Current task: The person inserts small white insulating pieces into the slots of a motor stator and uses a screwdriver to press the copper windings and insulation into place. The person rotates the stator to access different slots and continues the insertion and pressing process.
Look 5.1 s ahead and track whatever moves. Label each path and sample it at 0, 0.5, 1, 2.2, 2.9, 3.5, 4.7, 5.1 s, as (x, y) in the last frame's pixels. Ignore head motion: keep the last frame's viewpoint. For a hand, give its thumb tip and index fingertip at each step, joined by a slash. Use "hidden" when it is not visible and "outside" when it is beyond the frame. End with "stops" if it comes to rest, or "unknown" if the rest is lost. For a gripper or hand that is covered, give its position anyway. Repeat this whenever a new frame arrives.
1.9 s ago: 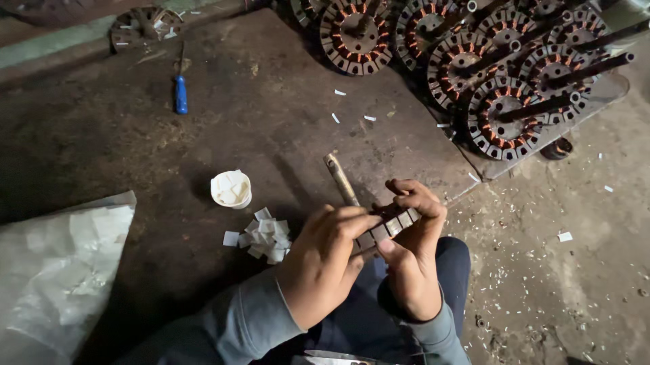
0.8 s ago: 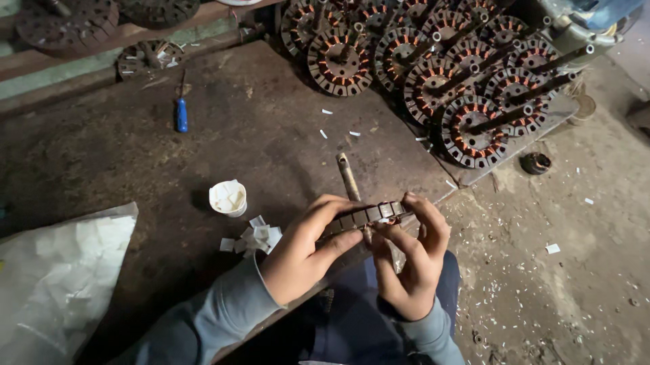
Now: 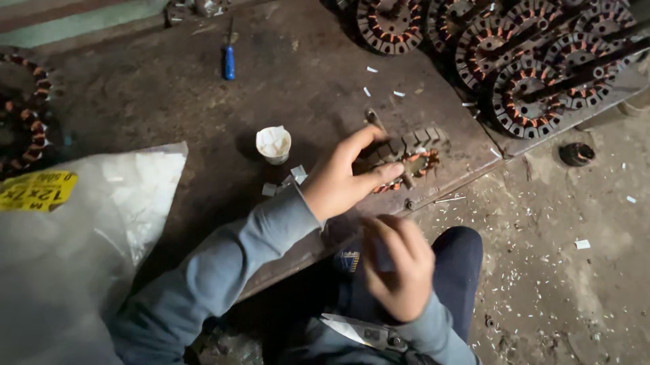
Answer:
copper-wound motor stator with shaft: (401, 159) (405, 159) (411, 164) (407, 165) (413, 183) (419, 186) (421, 206) (412, 223)
small white insulating piece: hidden hidden hidden (398, 217) (425, 195) (436, 195) hidden hidden
left hand: (400, 170)/(392, 147) (400, 176)/(395, 150) (407, 181)/(399, 151) (402, 183)/(400, 161) (411, 197)/(413, 170) (412, 205)/(421, 174) (421, 235)/(423, 195) (420, 247)/(416, 210)
right hand: (369, 245)/(372, 217) (334, 227)/(336, 206) (339, 223)/(342, 204) (404, 232)/(405, 210) (442, 206)/(443, 201) (445, 229)/(442, 209) (402, 248)/(445, 163) (402, 257)/(428, 211)

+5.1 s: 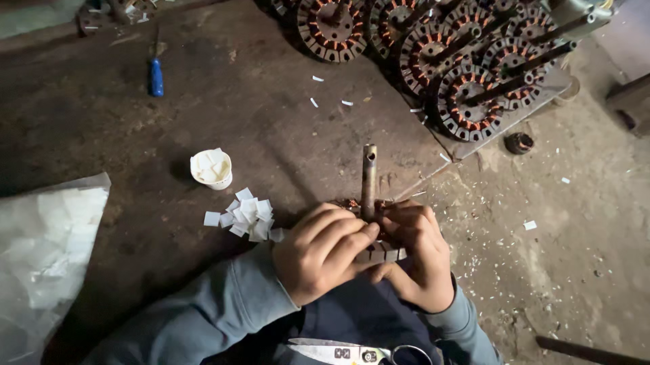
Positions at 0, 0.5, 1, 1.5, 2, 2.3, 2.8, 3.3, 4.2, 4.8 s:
copper-wound motor stator with shaft: (372, 235) (368, 243) (369, 224) (351, 200) (348, 212) (355, 204) (354, 188) (366, 192) (361, 198) (362, 198)
left hand: (381, 259)/(374, 223) (364, 268)/(374, 236) (366, 246)/(362, 201) (345, 223)/(346, 189) (347, 230)/(347, 203) (359, 220)/(353, 192) (348, 202)/(345, 160) (355, 208)/(363, 173) (361, 221)/(366, 184) (361, 219)/(363, 186)
right hand: (365, 270)/(387, 220) (366, 291)/(385, 231) (364, 261)/(388, 204) (364, 217)/(371, 182) (365, 228)/(373, 200) (371, 219)/(381, 190) (317, 269)/(315, 244) (310, 261)/(315, 236) (394, 218)/(402, 213) (391, 220)/(388, 216)

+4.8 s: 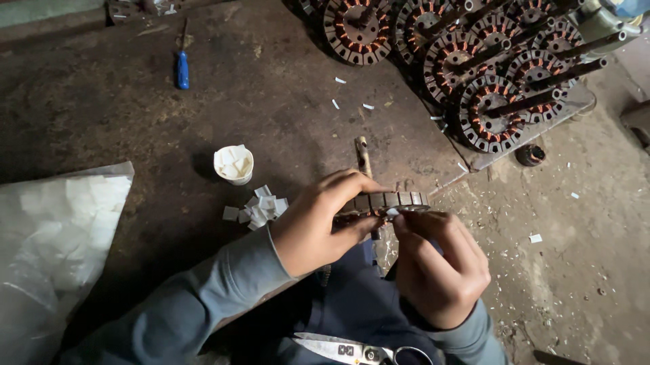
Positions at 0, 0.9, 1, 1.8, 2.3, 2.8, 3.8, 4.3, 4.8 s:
copper-wound motor stator with shaft: (377, 203) (375, 192) (373, 192) (367, 198) (365, 256) (367, 270) (377, 243) (371, 249) (372, 269)
small white insulating piece: (393, 212) (386, 199) (385, 200) (374, 208) hidden hidden hidden hidden hidden
left hand: (374, 223)/(379, 191) (360, 208)/(373, 175) (356, 210)/(373, 178) (372, 215)/(359, 187) (364, 284)/(376, 250) (370, 292)/(378, 260) (355, 279)/(378, 235) (364, 277)/(370, 240) (376, 296)/(381, 260)
right hand: (405, 226)/(403, 222) (409, 229)/(388, 207) (414, 230)/(387, 210) (401, 220)/(415, 192) (376, 281)/(396, 249) (363, 306)/(393, 259) (387, 262)/(404, 217) (387, 272)/(404, 223) (377, 323)/(409, 267)

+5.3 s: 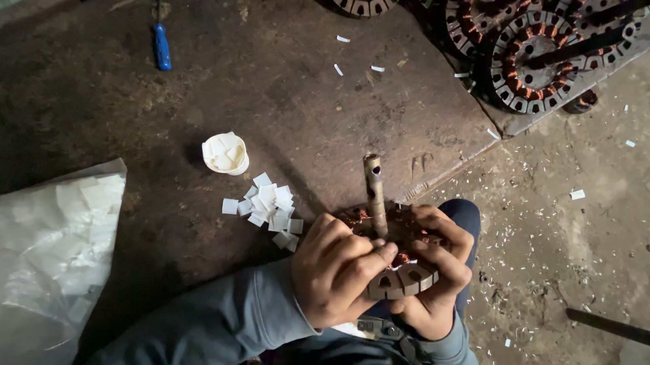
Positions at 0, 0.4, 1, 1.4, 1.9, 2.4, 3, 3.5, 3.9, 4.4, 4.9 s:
copper-wound motor stator with shaft: (386, 251) (384, 251) (397, 182) (408, 181) (394, 180) (389, 175) (378, 197) (381, 204) (384, 198) (384, 193) (381, 187)
small white insulating piece: hidden hidden hidden hidden hidden (409, 205) (405, 214) (396, 222) (398, 211) (401, 205) (395, 219)
left hand: (396, 286)/(393, 247) (386, 285)/(385, 245) (403, 211)/(394, 163) (411, 200)/(406, 159) (387, 199)/(384, 159) (377, 201)/(379, 167) (380, 225)/(376, 189) (378, 223)/(379, 195) (381, 220)/(384, 188) (376, 216)/(391, 181) (360, 215)/(383, 179)
right hand: (391, 306)/(428, 244) (381, 307)/(425, 241) (382, 244)/(414, 219) (331, 248)/(327, 228) (327, 238)/(335, 214) (424, 221)/(434, 209) (413, 218)/(431, 220) (409, 228)/(417, 230) (415, 230)/(402, 217) (402, 220)/(398, 212) (416, 224)/(397, 202)

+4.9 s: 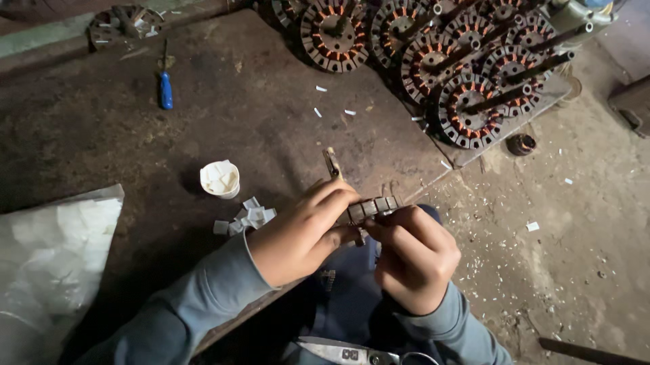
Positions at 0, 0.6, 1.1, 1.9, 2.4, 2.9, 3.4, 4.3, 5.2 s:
copper-wound motor stator with shaft: (357, 211) (356, 237) (357, 270) (359, 256) (361, 242) (359, 219) (348, 217) (354, 214) (356, 229)
small white insulating piece: (371, 237) (365, 252) hidden hidden hidden hidden hidden hidden hidden
left hand: (340, 237)/(359, 203) (371, 266)/(358, 222) (365, 305)/(368, 260) (345, 282)/(368, 247) (355, 270)/(364, 226) (351, 237)/(354, 206) (350, 237)/(349, 202) (355, 234)/(360, 200) (365, 253)/(365, 215)
right hand: (390, 242)/(371, 221) (357, 280)/(375, 217) (349, 317)/(386, 266) (361, 286)/(380, 240) (372, 265)/(383, 225) (377, 235)/(421, 209) (364, 241)/(373, 226) (378, 238)/(366, 224) (385, 264)/(402, 241)

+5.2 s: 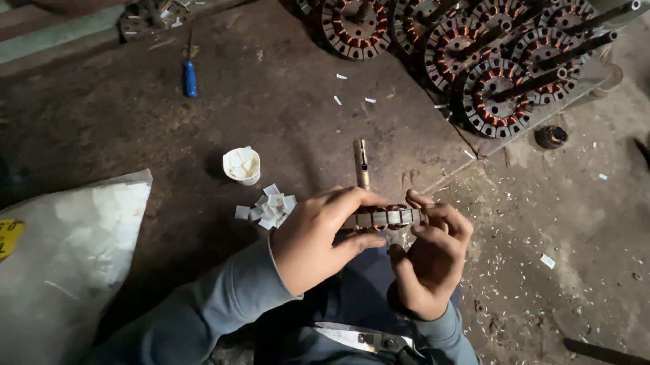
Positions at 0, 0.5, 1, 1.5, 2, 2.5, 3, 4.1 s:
copper-wound motor stator with shaft: (374, 218) (380, 214) (392, 209) (376, 212) (375, 211) (374, 215) (377, 218) (379, 221)
blue-handled screwdriver: (190, 69) (190, 69) (286, 91) (405, 117) (554, 151) (500, 207) (500, 206) (528, 300)
left hand: (383, 242)/(383, 204) (391, 229)/(387, 201) (398, 224)/(390, 198) (390, 227)/(378, 202) (383, 229)/(374, 200) (383, 233)/(372, 204) (382, 237)/(370, 207) (390, 242)/(377, 208)
right hand: (402, 254)/(421, 231) (386, 103)/(379, 88) (226, 101)/(177, 99) (397, 75)/(407, 32) (530, 149)/(527, 143) (500, 218)/(511, 196) (498, 215)/(513, 203) (531, 321)/(519, 281)

